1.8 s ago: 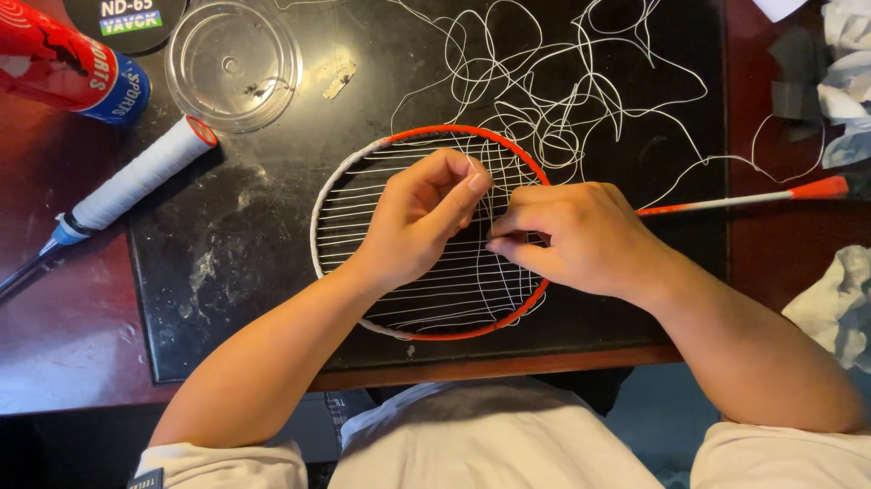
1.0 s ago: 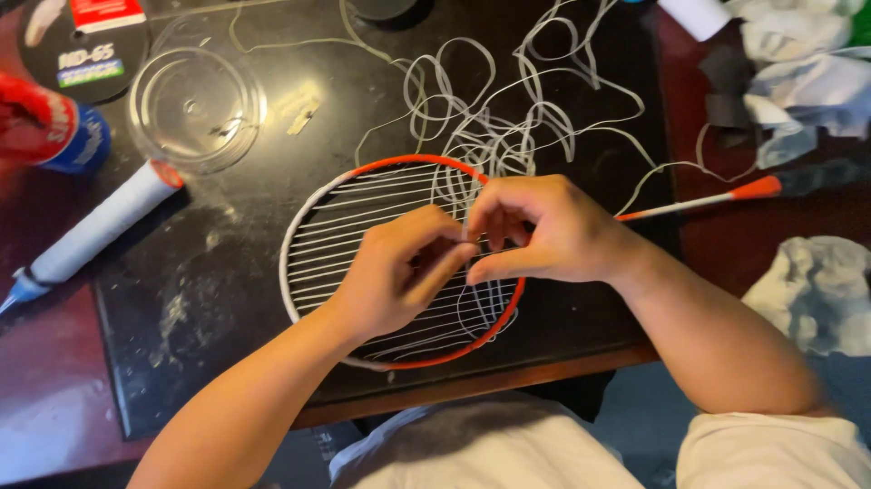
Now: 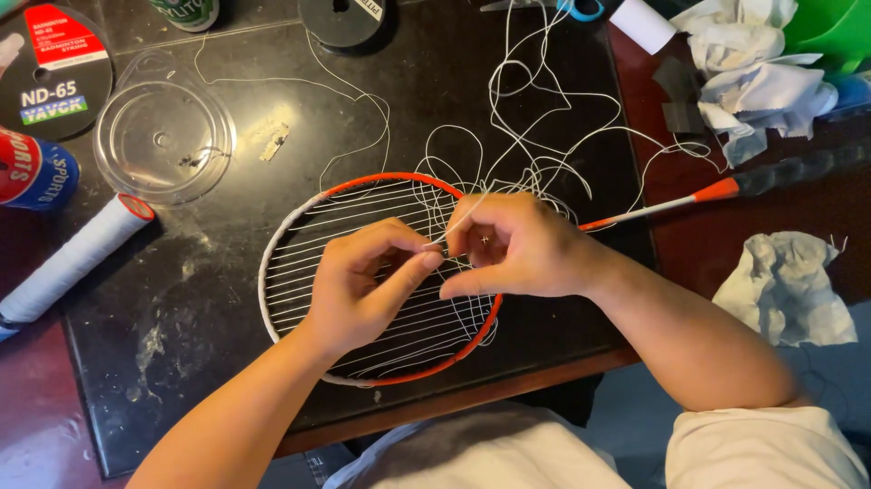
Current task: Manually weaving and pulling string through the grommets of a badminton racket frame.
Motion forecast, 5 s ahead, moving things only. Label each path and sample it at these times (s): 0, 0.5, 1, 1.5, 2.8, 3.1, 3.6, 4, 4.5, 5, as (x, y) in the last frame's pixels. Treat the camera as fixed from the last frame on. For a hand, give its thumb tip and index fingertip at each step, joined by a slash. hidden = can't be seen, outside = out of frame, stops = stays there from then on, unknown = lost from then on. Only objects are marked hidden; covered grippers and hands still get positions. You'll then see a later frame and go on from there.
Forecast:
white racket string: (510, 170) (505, 162) (532, 188) (535, 199) (491, 156) (505, 176) (491, 208) (510, 194) (450, 200) (462, 194)
left hand: (436, 268)/(434, 262) (442, 270)/(449, 237) (402, 261)/(411, 254) (393, 239)/(404, 226) (445, 281)/(448, 265) (423, 270)/(432, 258) (454, 282)/(456, 234) (414, 261)/(389, 203) (413, 250)/(385, 222) (441, 278)/(432, 269)
right hand: (452, 294)/(458, 256) (459, 238)/(456, 233) (439, 289)/(438, 274) (438, 289)/(433, 273) (472, 248)/(458, 214) (438, 295)/(423, 273) (502, 195)/(495, 186) (442, 308)/(423, 269) (463, 229)/(459, 222) (463, 213)/(491, 145)

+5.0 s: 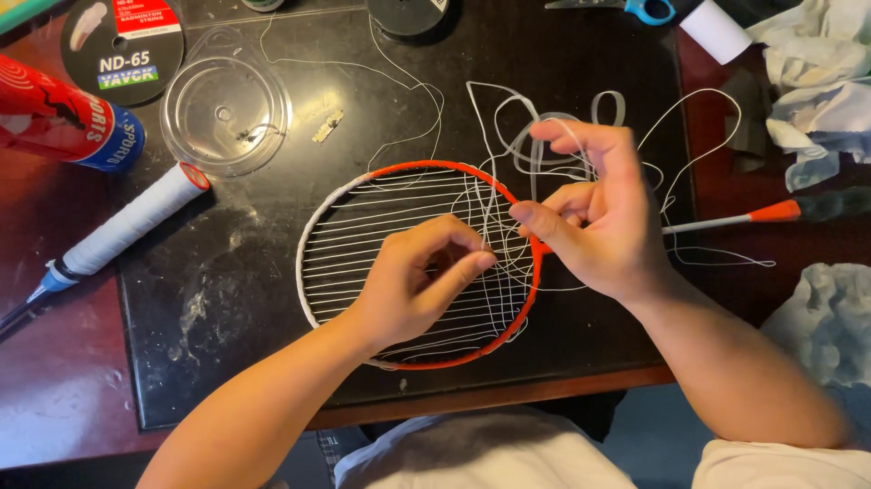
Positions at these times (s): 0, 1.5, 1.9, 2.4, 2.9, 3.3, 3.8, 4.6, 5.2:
white racket string: (524, 190) (576, 188) (529, 204) (574, 202) (526, 212) (569, 211) (522, 219) (563, 209) (506, 238)
orange and white badminton racket: (486, 255) (477, 248) (479, 256) (477, 267) stops
left hand: (490, 271)/(481, 261) (469, 255)/(473, 251) (499, 291)/(495, 253) (458, 258)/(476, 247) (492, 285)/(498, 263) (451, 255)/(467, 256) (492, 275)/(494, 213) (433, 238)/(449, 225) (486, 280)/(486, 271)
right hand: (525, 208)/(563, 143) (485, 281)/(474, 261) (530, 222)/(522, 219) (488, 293)/(472, 280) (546, 202)/(538, 197) (475, 304)/(470, 282) (531, 230)/(525, 226) (469, 297)/(468, 278) (505, 259)/(498, 237)

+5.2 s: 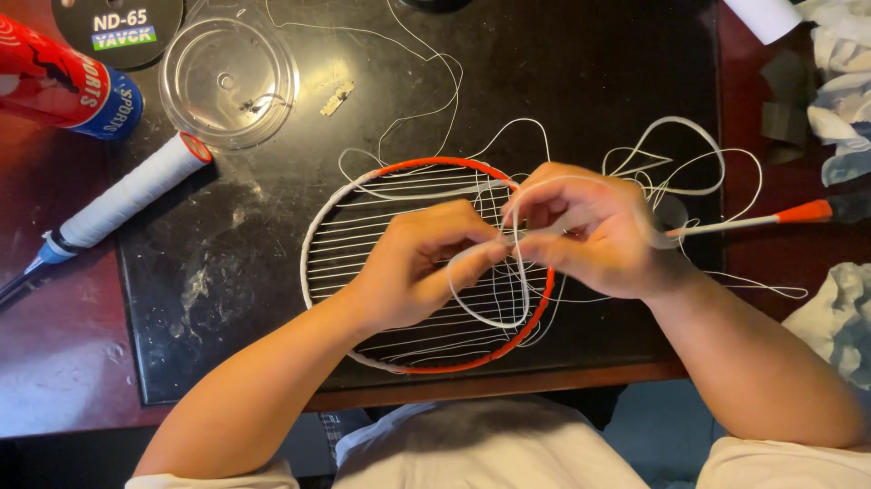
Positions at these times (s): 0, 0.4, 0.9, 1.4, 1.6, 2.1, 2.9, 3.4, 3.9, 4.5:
white racket string: (524, 224) (570, 197) (526, 210) (527, 197) (511, 245) (517, 246) (467, 193) (492, 207) (424, 195) (507, 244)
orange and white badminton racket: (493, 257) (488, 257) (492, 258) (487, 262) (487, 261) (490, 261) (482, 241) (482, 239) (484, 248) (491, 246)
left hand: (500, 268)/(501, 258) (424, 190)/(446, 185) (493, 285)/(512, 268) (433, 184)/(459, 145) (467, 226)/(512, 223) (493, 273)/(511, 263) (487, 240)/(498, 209) (487, 257)/(493, 247) (397, 200)/(417, 199) (497, 275)/(504, 262)
right hand: (523, 248)/(516, 223) (493, 283)/(482, 268) (523, 237)/(505, 222) (499, 273)/(493, 265) (536, 233)/(527, 229) (536, 264)/(532, 254) (498, 233)/(501, 234) (513, 248)/(489, 227) (483, 279)/(472, 267) (527, 223)/(511, 195)

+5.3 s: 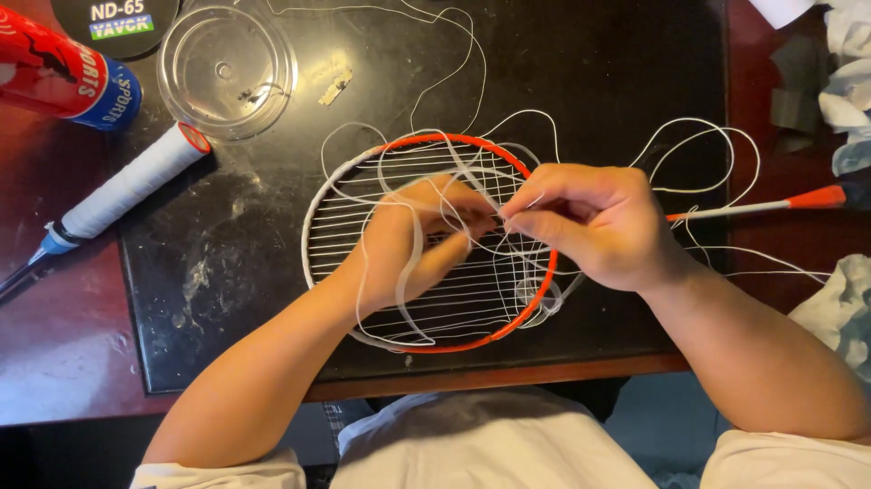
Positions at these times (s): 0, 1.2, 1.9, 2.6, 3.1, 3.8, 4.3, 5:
white racket string: (483, 204) (486, 205) (429, 199) (464, 185) (436, 192) (448, 198) (459, 182) (485, 169)
left hand: (472, 219)/(488, 196) (488, 232)/(500, 189) (412, 182)/(419, 148) (392, 155)/(378, 93) (363, 178)/(338, 145) (449, 289)/(448, 246) (446, 220)/(456, 217) (494, 243)/(499, 229)
right hand: (522, 222)/(513, 216) (530, 210)/(522, 196) (488, 262)/(480, 226) (479, 252)/(481, 232) (487, 240)/(491, 229) (490, 256)/(472, 238) (485, 264)/(478, 238) (523, 236)/(517, 223)

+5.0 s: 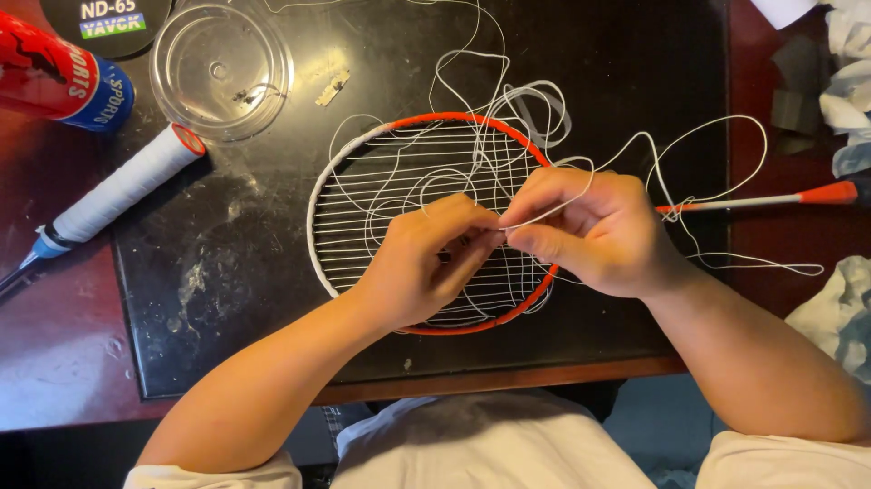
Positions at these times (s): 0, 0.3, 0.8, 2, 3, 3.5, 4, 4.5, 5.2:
white racket string: (483, 170) (485, 163) (477, 176) (486, 223) (447, 163) (474, 183) (436, 162) (477, 176) (435, 161)
left hand: (492, 245)/(498, 231) (453, 218)/(462, 216) (478, 229)/(462, 183) (478, 221)/(490, 222) (420, 171)/(389, 160) (504, 248)/(505, 228) (461, 224)/(469, 207) (484, 250)/(509, 228) (434, 196)/(413, 179)
right hand: (521, 237)/(516, 224) (489, 257)/(490, 240) (489, 242)/(499, 236) (504, 230)/(499, 223) (497, 228)/(493, 220) (533, 217)/(531, 209) (491, 247)/(487, 230) (548, 211)/(545, 200) (491, 235)/(489, 222)

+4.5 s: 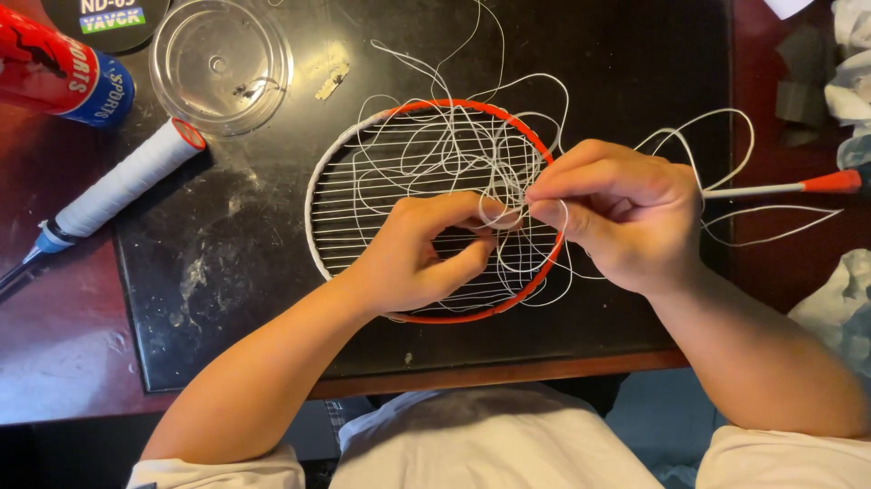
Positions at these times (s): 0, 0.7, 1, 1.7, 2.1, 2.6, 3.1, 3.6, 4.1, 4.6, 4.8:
white racket string: (476, 170) (434, 154) (461, 181) (437, 168) (473, 162) (443, 155) (424, 152) (230, 74) (264, 77) (281, 121) (281, 121)
orange and white badminton racket: (497, 208) (495, 202) (495, 204) (497, 207) (495, 210) (496, 206) (498, 212) (503, 216) (506, 216) (516, 214) (517, 218)
left hand: (484, 245)/(509, 222) (433, 190)/(412, 173) (493, 247)/(498, 217) (460, 195)/(468, 153) (487, 235)/(503, 216) (463, 213)/(485, 216) (438, 171)/(458, 165) (175, 53)/(203, 61) (276, 91)/(266, 77) (259, 161)/(223, 90) (224, 201)/(231, 97)
right hand: (548, 205)/(546, 194) (491, 230)/(489, 216) (530, 214)/(525, 204) (508, 221)/(498, 210) (518, 213)/(512, 195) (498, 246)/(489, 231) (496, 222)/(495, 215) (521, 214)/(518, 194) (572, 169)/(578, 143) (563, 181)/(568, 142) (563, 186)/(559, 151)

